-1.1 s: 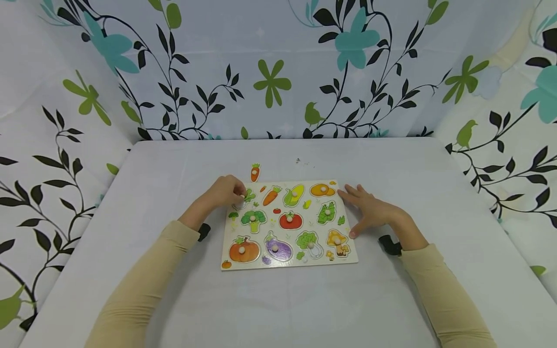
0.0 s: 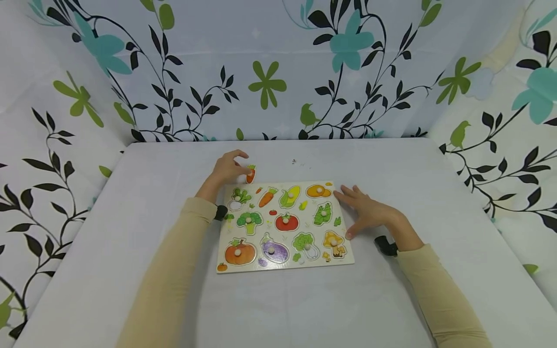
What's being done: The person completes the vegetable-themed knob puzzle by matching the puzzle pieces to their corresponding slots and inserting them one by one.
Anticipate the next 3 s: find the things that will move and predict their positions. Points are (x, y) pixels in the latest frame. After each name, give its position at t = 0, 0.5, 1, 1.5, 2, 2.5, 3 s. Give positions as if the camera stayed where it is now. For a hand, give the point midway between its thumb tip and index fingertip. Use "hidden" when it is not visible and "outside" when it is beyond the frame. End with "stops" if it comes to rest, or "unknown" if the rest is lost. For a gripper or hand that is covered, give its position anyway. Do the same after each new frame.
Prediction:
orange carrot puzzle piece: (251, 175) (251, 174) (252, 173) (266, 195) (266, 197) stops
left hand: (246, 164) (248, 174) (249, 172) (262, 193) (264, 198) (263, 199) (259, 237)

